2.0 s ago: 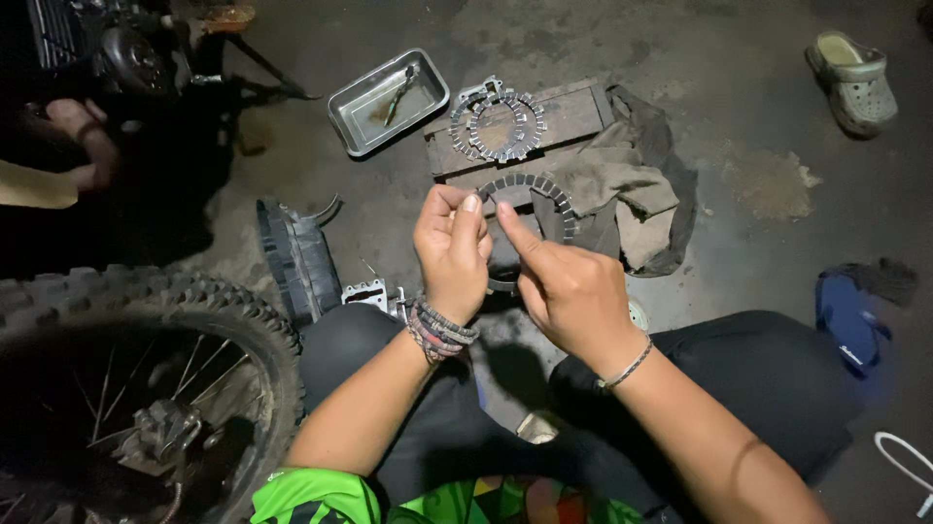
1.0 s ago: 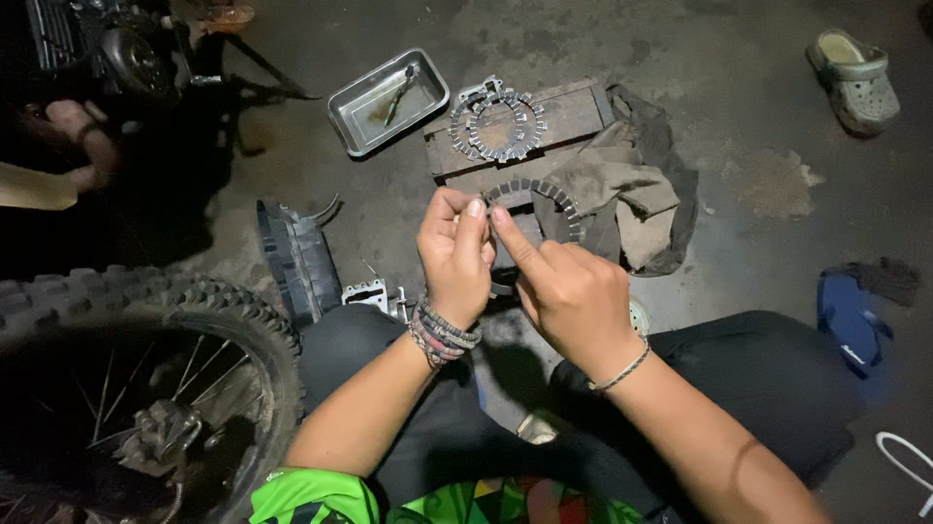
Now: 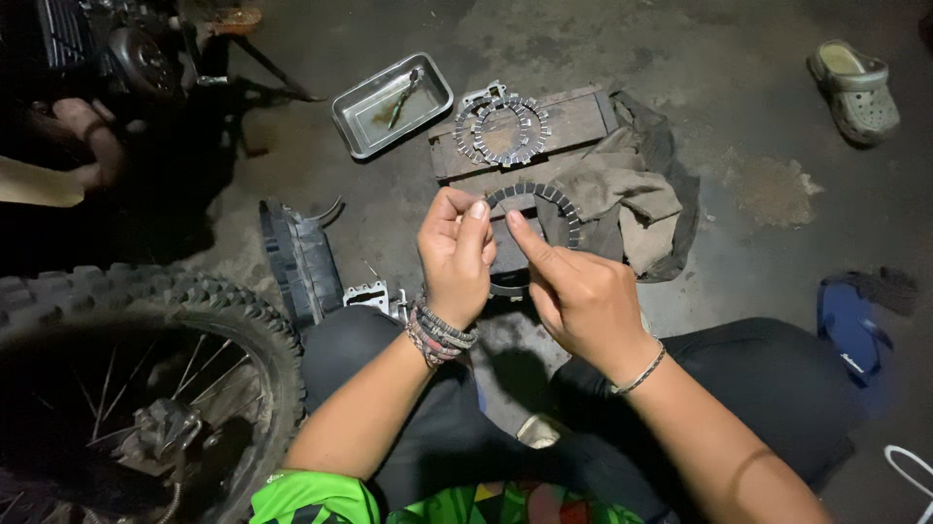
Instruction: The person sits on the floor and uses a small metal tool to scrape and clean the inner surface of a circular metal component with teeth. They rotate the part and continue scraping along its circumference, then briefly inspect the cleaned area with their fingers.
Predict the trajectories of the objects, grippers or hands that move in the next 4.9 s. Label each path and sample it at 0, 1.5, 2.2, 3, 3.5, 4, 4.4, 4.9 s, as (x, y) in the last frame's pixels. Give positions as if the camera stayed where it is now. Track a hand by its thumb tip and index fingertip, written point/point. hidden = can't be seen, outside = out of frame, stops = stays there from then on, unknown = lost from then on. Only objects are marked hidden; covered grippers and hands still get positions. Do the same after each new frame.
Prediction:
right hand: (545, 265)/(508, 223) (540, 263)/(502, 219) (536, 267)/(500, 222) (541, 267)/(504, 221) (548, 266)/(505, 222) (538, 271)/(499, 226) (528, 273)/(493, 228) (530, 273)/(500, 225)

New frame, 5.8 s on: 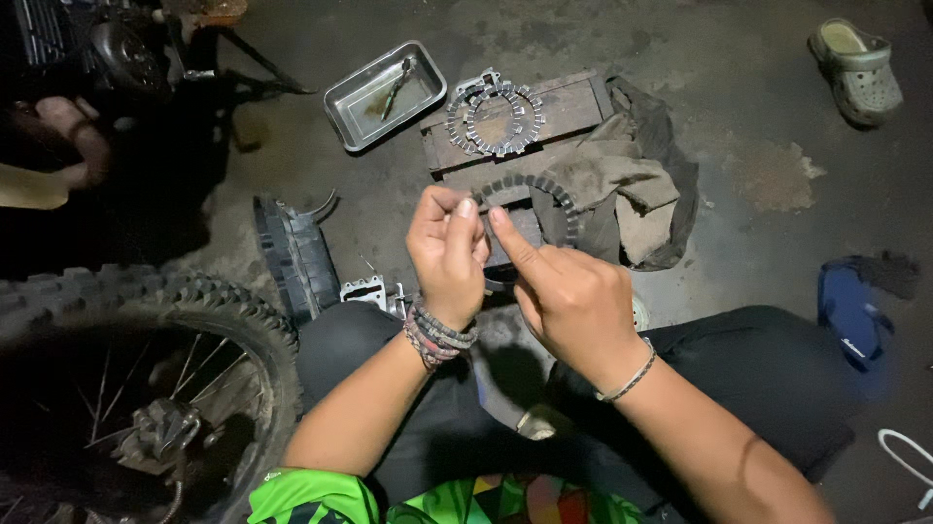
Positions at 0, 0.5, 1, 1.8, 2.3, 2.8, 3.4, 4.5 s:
dark toothed clutch plate ring: (520, 231) (523, 234) (519, 232) (516, 229) (519, 232) (505, 228) (510, 256) (539, 169)
thin orange hacksaw blade: hidden hidden hidden hidden hidden (590, 301) (619, 297) (611, 265)
left hand: (467, 202)/(475, 204) (468, 203)/(475, 205) (466, 201)/(472, 204) (454, 193)/(476, 193) (461, 191)/(481, 195) (449, 174)/(472, 181) (469, 178)/(500, 200) (505, 199)/(507, 197)
right hand: (531, 268)/(492, 218) (532, 263)/(494, 217) (534, 261)/(491, 215) (535, 257)/(493, 210) (538, 258)/(502, 205) (573, 243)/(562, 171) (599, 204)/(614, 137) (611, 180)/(604, 172)

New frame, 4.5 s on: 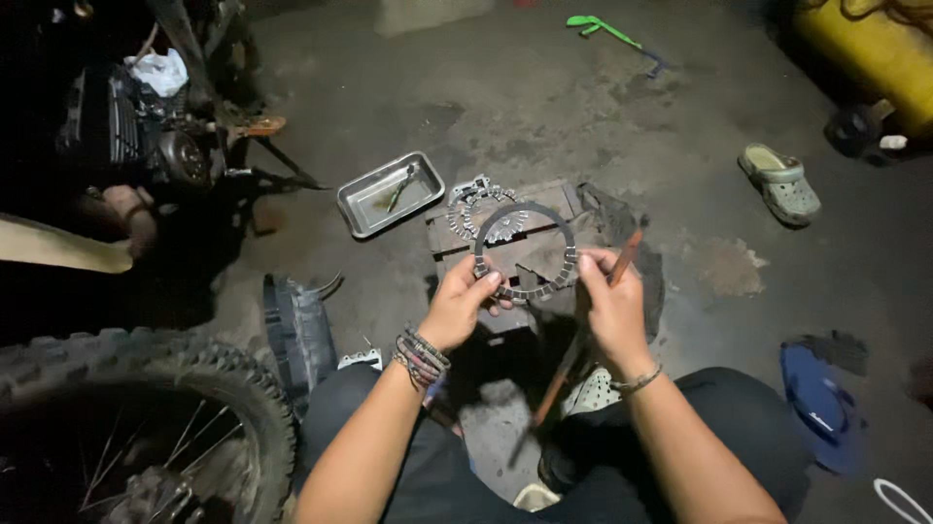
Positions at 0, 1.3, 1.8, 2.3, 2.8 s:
dark toothed clutch plate ring: (525, 252) (498, 247) (499, 242) (487, 241) (471, 237)
thin orange hacksaw blade: (588, 329) (592, 327) (569, 317) (569, 315) hidden
left hand: (498, 276)/(499, 274) (521, 278)/(522, 292) (517, 275)/(517, 290) (513, 282)/(511, 282) (495, 278)/(501, 270)
right hand: (582, 260)/(577, 254) (571, 268)/(557, 260) (541, 275)/(538, 280) (554, 264)/(532, 285) (543, 275)/(567, 298)

